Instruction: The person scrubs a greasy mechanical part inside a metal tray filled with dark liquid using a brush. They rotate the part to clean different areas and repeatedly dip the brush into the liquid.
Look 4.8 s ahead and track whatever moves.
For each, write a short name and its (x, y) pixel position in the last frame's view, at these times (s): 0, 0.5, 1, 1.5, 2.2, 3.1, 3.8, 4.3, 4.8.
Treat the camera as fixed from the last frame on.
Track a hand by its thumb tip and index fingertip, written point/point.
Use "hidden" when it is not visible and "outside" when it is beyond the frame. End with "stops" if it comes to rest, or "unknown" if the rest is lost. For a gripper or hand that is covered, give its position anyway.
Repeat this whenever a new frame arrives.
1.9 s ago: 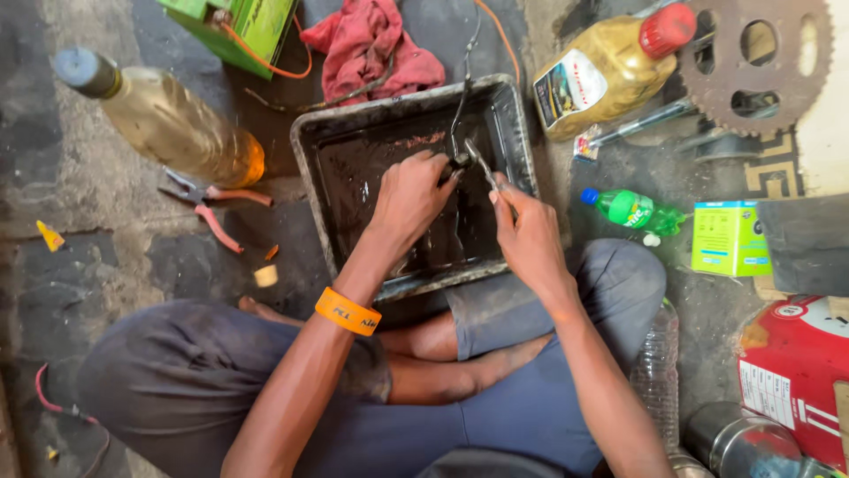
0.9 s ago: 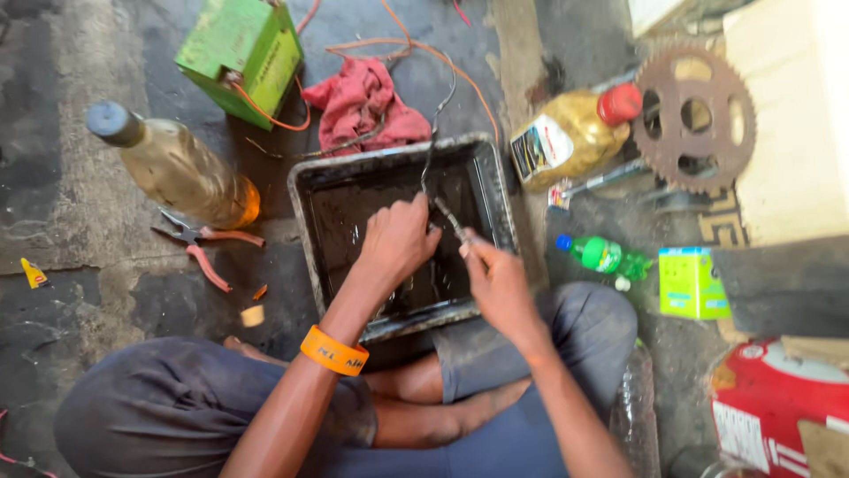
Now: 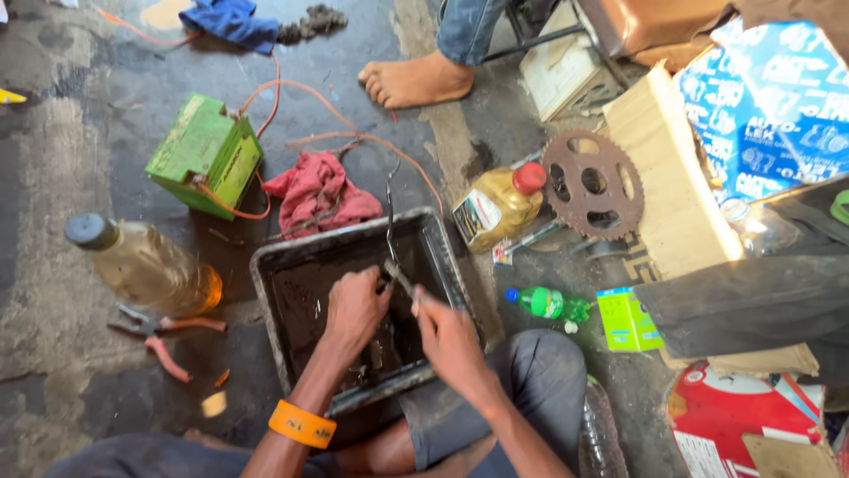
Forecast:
small dirty toothbrush: (409, 288) (410, 280) (416, 282) (408, 282) (422, 336) (413, 278) (417, 274) (419, 279) (420, 262)
greasy mechanical part with cable: (381, 281) (385, 276) (382, 277) (373, 277) (378, 280) (380, 273) (381, 272) (384, 274) (384, 263)
left hand: (392, 286)/(375, 285) (390, 283)/(379, 282) (385, 283)/(376, 282) (379, 282)/(370, 276) (384, 283)/(370, 277) (388, 277)/(381, 265) (389, 275)/(381, 264) (390, 278)/(381, 268) (385, 279)/(376, 271)
right hand: (423, 300)/(420, 289) (420, 298)/(418, 296) (427, 305)/(428, 291) (422, 300)/(420, 299) (424, 336)/(423, 326) (423, 293)/(423, 301) (428, 287)/(427, 282) stops

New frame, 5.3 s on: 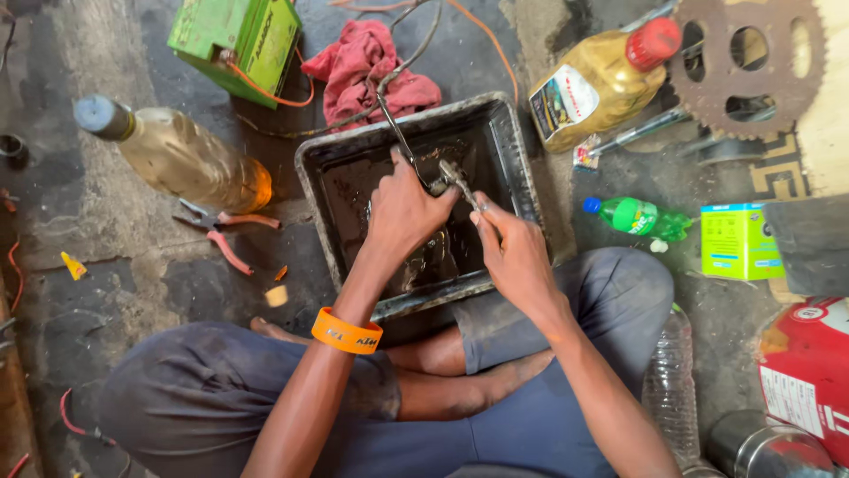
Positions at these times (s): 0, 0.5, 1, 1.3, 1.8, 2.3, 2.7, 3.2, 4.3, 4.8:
small dirty toothbrush: (468, 195) (484, 234) (481, 194) (480, 186) (466, 190) (477, 202) (475, 216) (471, 251) (463, 188) (477, 182)
greasy mechanical part with cable: (435, 185) (421, 174) (435, 197) (436, 194) (430, 189) (436, 188) (416, 185) (430, 183) stops
left hand: (448, 190)/(394, 157) (440, 184)/(420, 158) (449, 202)/(430, 197) (452, 205)/(435, 199) (450, 202)/(432, 194) (449, 200)/(433, 195) (427, 191)/(410, 171) (427, 197)/(412, 147) (431, 193)/(421, 176) (435, 202)/(426, 175)
right hand: (478, 214)/(480, 193) (494, 243)/(493, 242) (496, 213)/(493, 197) (493, 214)/(493, 217) (481, 219)/(467, 218) (483, 212)/(466, 210) (487, 229)/(469, 224) (480, 256)/(479, 250) (478, 216)/(458, 202) (487, 213)/(483, 208)

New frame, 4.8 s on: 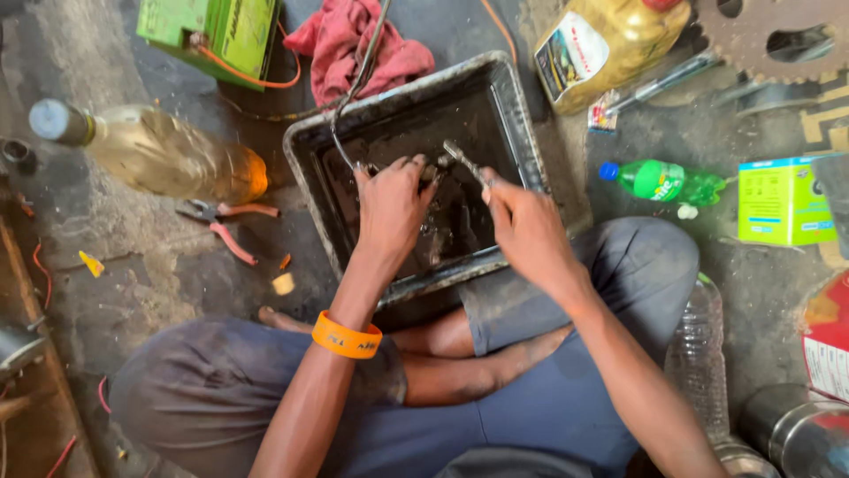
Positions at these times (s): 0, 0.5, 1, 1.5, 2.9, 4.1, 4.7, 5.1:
small dirty toothbrush: (474, 170) (480, 177) (470, 178) (462, 185) (470, 236) (456, 196) (451, 183) (462, 207)
greasy mechanical part with cable: (424, 173) (431, 176) (426, 176) (422, 184) (403, 176) (432, 180) stops
left hand: (432, 191)/(421, 163) (435, 188)/(423, 164) (431, 185)/(419, 166) (433, 184)/(419, 169) (401, 193)/(382, 166) (438, 192)/(428, 189) stops
right hand: (484, 204)/(481, 197) (488, 199)/(486, 195) (480, 202)/(478, 184) (473, 197)/(467, 187) (490, 249)/(487, 247) (467, 221)/(456, 207) (474, 220)/(467, 191) (474, 225)/(466, 192)

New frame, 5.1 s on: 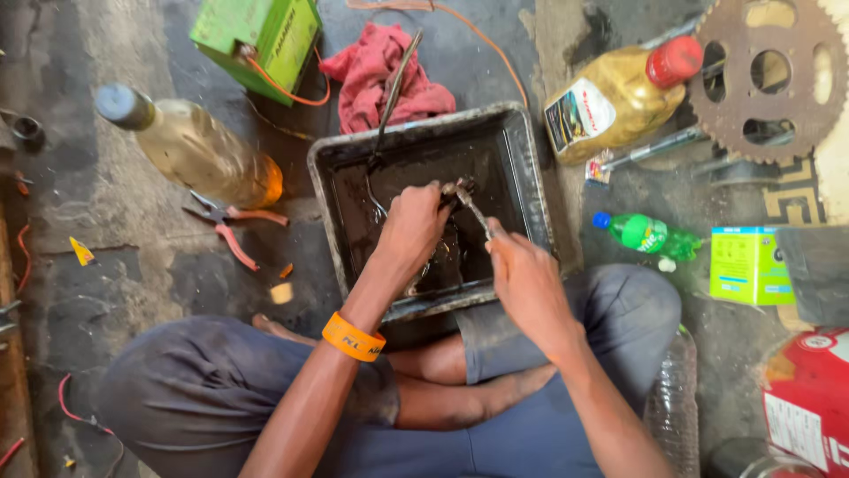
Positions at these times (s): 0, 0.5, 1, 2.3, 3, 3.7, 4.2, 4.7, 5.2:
small dirty toothbrush: (479, 216) (480, 253) (476, 209) (496, 186) (501, 201) (497, 199) (491, 221) (498, 255) (508, 202)
greasy mechanical part with cable: (448, 194) (438, 184) (451, 187) (458, 169) (466, 180) stops
left hand: (451, 203)/(442, 195) (442, 188)/(425, 167) (451, 195)/(439, 183) (463, 181)/(448, 172) (469, 191)/(454, 178) stops
right hand: (489, 234)/(483, 203) (497, 263)/(492, 259) (482, 223)/(468, 208) (504, 212)/(500, 196) (508, 227)/(509, 226) (506, 231)/(508, 212) (500, 247)/(497, 232) (514, 267)/(513, 261) (527, 233)/(520, 217)

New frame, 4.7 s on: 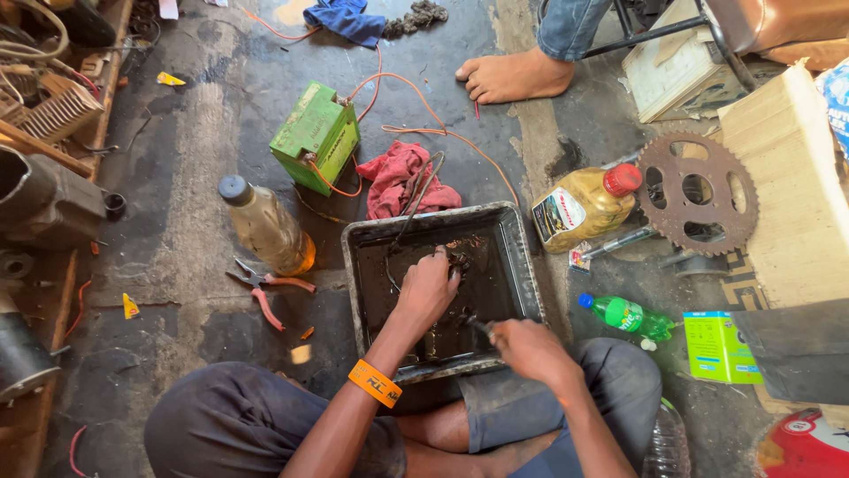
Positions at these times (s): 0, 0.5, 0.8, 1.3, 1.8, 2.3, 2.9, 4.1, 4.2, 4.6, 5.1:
small dirty toothbrush: (486, 328) (493, 281) (483, 285) (483, 287) (493, 337) (498, 278) (489, 288) (493, 271) (485, 277) (480, 286) (487, 313)
greasy mechanical part with cable: (452, 263) (454, 264) (458, 269) (456, 272) (456, 278) (455, 269) (456, 277) (457, 275) (457, 275) (449, 282) (451, 270)
left hand: (457, 271)/(442, 258) (458, 271)/(444, 260) (463, 273)/(450, 260) (469, 275)/(451, 263) (463, 286)/(445, 277) (462, 276)/(452, 276) (462, 276)/(452, 275) (462, 282)/(455, 267) (462, 281)/(455, 270) (455, 280)/(452, 276) (453, 274)/(444, 258)
right hand: (500, 338)/(499, 335) (509, 305)/(503, 294) (488, 295)/(475, 287) (494, 301)/(480, 295) (504, 343)/(502, 334) (515, 299)/(508, 290) (501, 297)/(496, 286) (497, 290)/(497, 282) (493, 290)/(495, 278) (496, 291)/(494, 294) (498, 322)/(496, 319)

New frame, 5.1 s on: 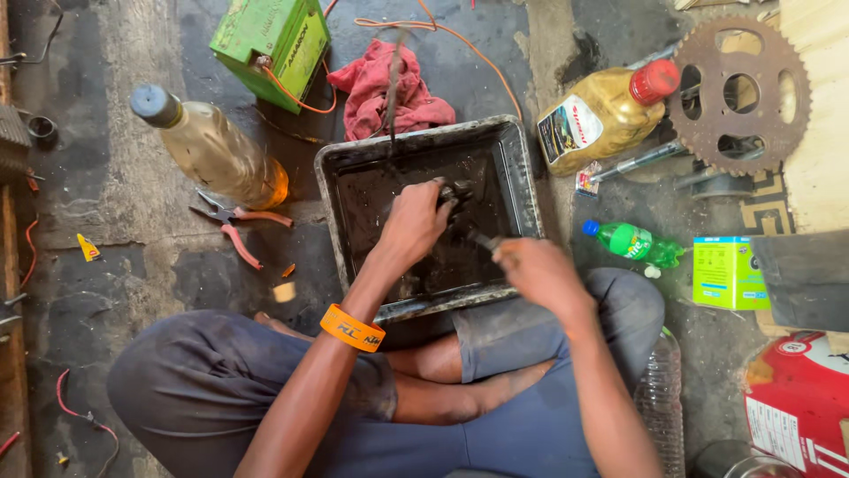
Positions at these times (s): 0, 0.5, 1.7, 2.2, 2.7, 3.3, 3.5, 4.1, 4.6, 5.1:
small dirty toothbrush: (490, 244) (488, 203) (493, 199) (492, 193) (489, 215) (484, 215) (474, 215) (481, 212) stops
left hand: (451, 202)/(441, 183) (458, 209)/(451, 188) (462, 206)/(452, 192) (457, 212)/(450, 190) (433, 213)/(420, 200) (460, 206)/(449, 198) (457, 204)/(449, 195) (458, 203)/(450, 193) (453, 203)/(441, 198) (449, 197)/(444, 184)
right hand: (502, 255)/(499, 251) (498, 219)/(497, 211) (503, 225)/(501, 219) (503, 222)/(498, 225) (501, 234)/(502, 232) (503, 234)/(498, 218) (492, 230)/(486, 214) (486, 231)/(474, 230) (493, 236)/(490, 215) (496, 238)/(492, 225)

